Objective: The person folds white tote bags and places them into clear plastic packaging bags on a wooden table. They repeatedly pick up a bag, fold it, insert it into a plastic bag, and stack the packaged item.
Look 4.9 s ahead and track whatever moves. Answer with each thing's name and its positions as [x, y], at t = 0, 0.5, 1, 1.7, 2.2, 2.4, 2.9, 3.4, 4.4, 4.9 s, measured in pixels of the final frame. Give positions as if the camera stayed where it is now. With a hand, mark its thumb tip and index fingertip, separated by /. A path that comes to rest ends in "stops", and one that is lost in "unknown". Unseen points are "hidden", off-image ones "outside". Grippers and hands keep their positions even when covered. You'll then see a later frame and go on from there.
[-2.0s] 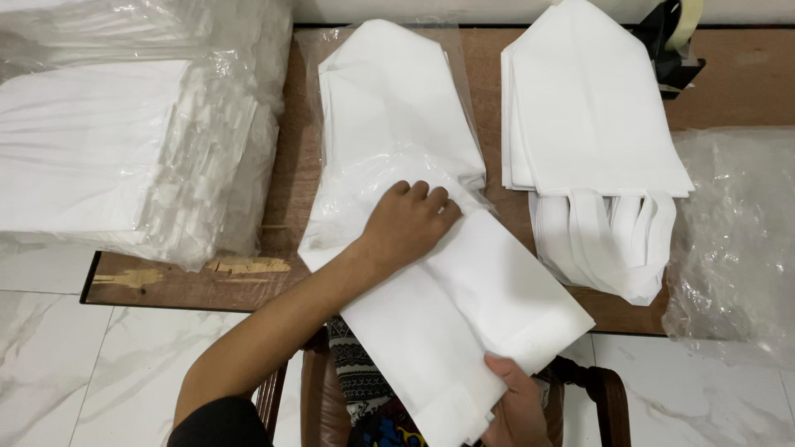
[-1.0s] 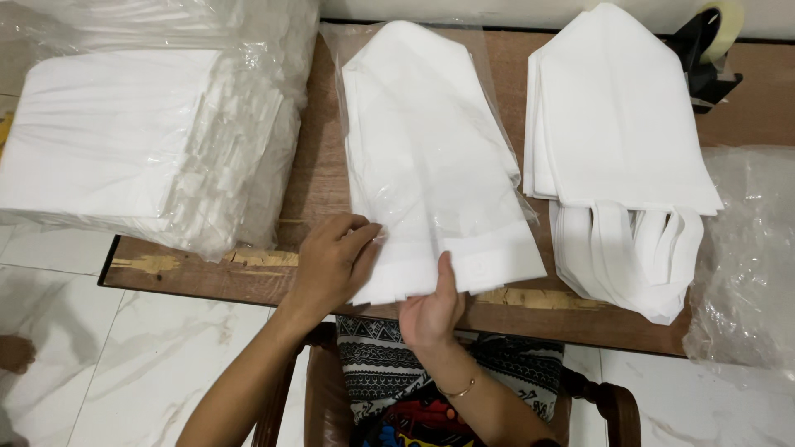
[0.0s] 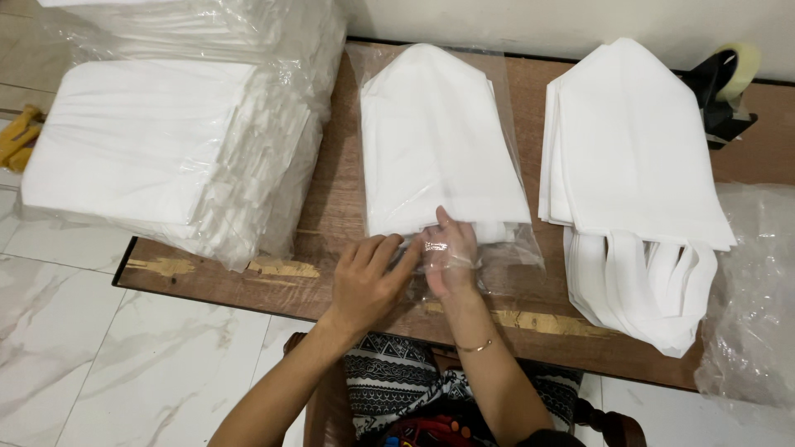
clear plastic packaging bag: [442, 169] [443, 167] [444, 167] [444, 168] [451, 167] [448, 161] stops
left hand: [411, 257]/[422, 240] [415, 278]/[423, 262] [419, 282]/[430, 267] [404, 263]/[400, 228] [383, 89]/[375, 97] [368, 80]/[363, 89] [367, 131]/[346, 126] [466, 272]/[465, 267] [453, 284]/[456, 275] [445, 288]/[447, 280]
right hand: [438, 203]/[441, 218] [445, 207]/[441, 216] [451, 210]/[439, 220] [495, 305]/[473, 281] [504, 102]/[504, 104] [527, 90]/[528, 96] [540, 115]/[539, 111] [464, 302]/[457, 302] [423, 245]/[420, 245] [454, 319]/[446, 287]

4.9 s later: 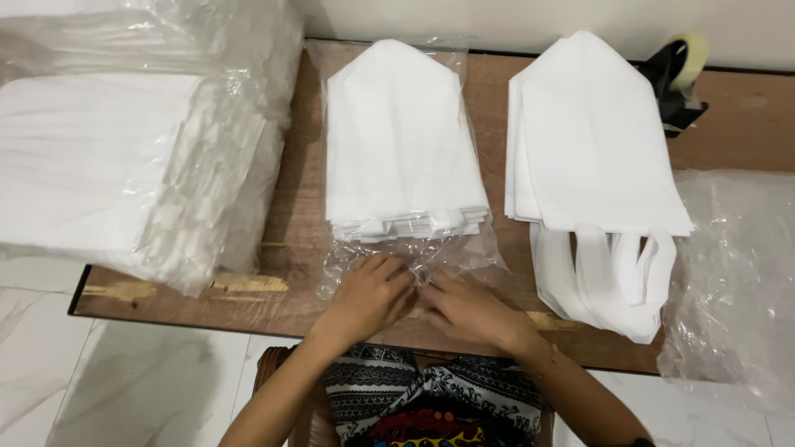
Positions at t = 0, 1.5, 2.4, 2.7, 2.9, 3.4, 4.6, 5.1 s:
bunch of white tote bags: [595, 139] [614, 157] [605, 180] [593, 176] [577, 165] [588, 220] hidden [502, 366]
left hand: [410, 293]/[412, 284] [564, 214]/[555, 183] [560, 246]/[543, 183] [545, 212]/[531, 183] [541, 206]/[517, 178] [561, 297]/[551, 261] [419, 225]/[405, 216] [400, 234]/[407, 241]
right hand: [422, 323]/[413, 290] [722, 196]/[725, 186] [654, 232]/[698, 225] [644, 237]/[719, 214] [644, 293]/[685, 282] [609, 266]/[606, 254] unknown

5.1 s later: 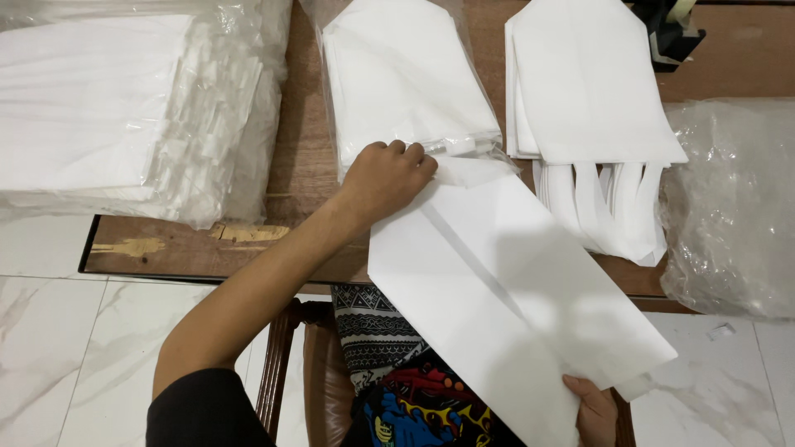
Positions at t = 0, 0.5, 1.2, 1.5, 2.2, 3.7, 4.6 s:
clear plastic packaging bag: [407, 89] [405, 93] [410, 109] [400, 103] [401, 94] [397, 82] [393, 85]
bunch of white tote bags: [509, 298] [495, 278] [422, 159] [404, 95] [403, 86] [394, 71] [390, 75]
left hand: [404, 170]/[411, 175] [407, 175]/[433, 159] [415, 184]/[413, 179] [401, 184]/[401, 174] [429, 188]/[432, 181] [419, 207]/[416, 205] [412, 226]/[407, 226]
right hand: [570, 375]/[581, 345] [542, 358]/[554, 336] [430, 216]/[441, 196] [405, 151]/[398, 156] [410, 140]/[386, 160] [389, 190]/[389, 182] [416, 222]/[413, 214]

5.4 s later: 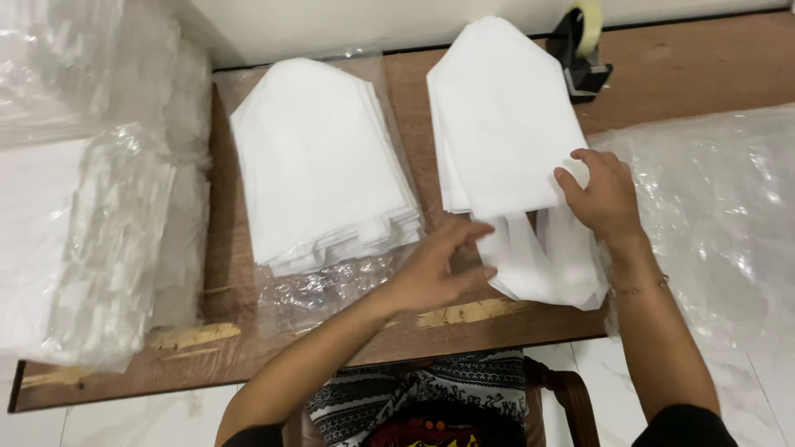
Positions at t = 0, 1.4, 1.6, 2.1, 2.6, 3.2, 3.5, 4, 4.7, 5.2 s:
bunch of white tote bags: [507, 122] [515, 150] [522, 149] [510, 148] [546, 206] [553, 212] [557, 217] [549, 222] [552, 228] [540, 224]
left hand: [490, 274]/[492, 232] [498, 216]/[455, 160] [493, 221]/[464, 154] [470, 195]/[454, 171] [512, 287]/[513, 252] [527, 281]/[501, 245] [524, 286]/[501, 246] [539, 291]/[515, 258] [540, 303]/[518, 262] [529, 304]/[514, 261]
right hand: [556, 176]/[573, 158] [573, 218]/[593, 172] [582, 198]/[602, 168] [573, 253]/[614, 240] [571, 248]/[555, 231] [547, 273]/[548, 254] [548, 274]/[550, 253] [547, 279]/[548, 261] [567, 267]/[549, 252] [542, 282]/[545, 262]

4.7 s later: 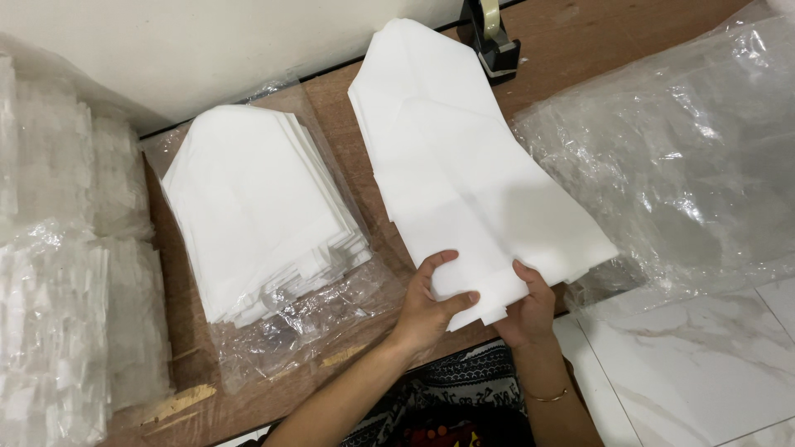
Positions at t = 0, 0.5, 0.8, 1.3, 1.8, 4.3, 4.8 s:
clear plastic packaging bag: [263, 226] [263, 226] [263, 226] [263, 226] [263, 226] [264, 207] [263, 209]
bunch of white tote bags: [487, 216] [478, 214] [479, 211] [476, 207] [480, 206] [458, 359] [438, 368]
left hand: [485, 296]/[461, 257] [477, 298]/[458, 257] [465, 296]/[452, 256] [452, 312]/[442, 267] [415, 335]/[420, 312] [266, 317]/[300, 287] [268, 323]/[321, 301]
right hand: [509, 251]/[495, 238] [495, 269]/[498, 247] [496, 273]/[505, 250] [499, 274]/[502, 254] [501, 274]/[502, 262] [547, 431]/[534, 412] [522, 440]/[507, 408]

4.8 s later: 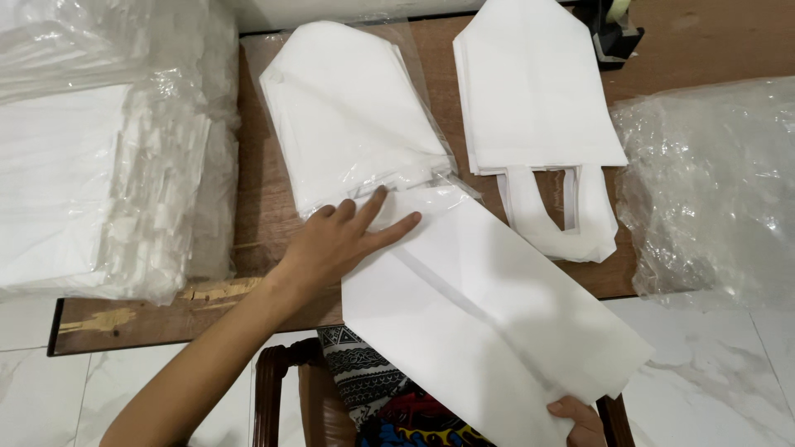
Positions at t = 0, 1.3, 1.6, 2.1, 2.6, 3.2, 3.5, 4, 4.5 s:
clear plastic packaging bag: [354, 127] [391, 135] [391, 127] [374, 132] [369, 137] [369, 132] [365, 128] [361, 127] [357, 124]
bunch of white tote bags: [484, 320] [397, 196] [395, 145] [372, 133] [369, 132] [367, 114] [362, 110] [350, 98] [344, 94]
left hand: [348, 228]/[412, 216] [388, 234]/[399, 217] [389, 242]/[398, 225] [409, 302]/[409, 284] [409, 288]/[390, 243] [412, 261]/[388, 207] [409, 254]/[387, 199] [382, 236]/[375, 185] [386, 211]/[361, 174]
right hand: [551, 405]/[536, 377] [390, 273]/[390, 263] [376, 240]/[380, 247] [363, 208]/[352, 223] [419, 238]/[420, 228] [412, 226]/[416, 182] [406, 224]/[404, 177] [395, 202]/[390, 162] [389, 194]/[390, 153]

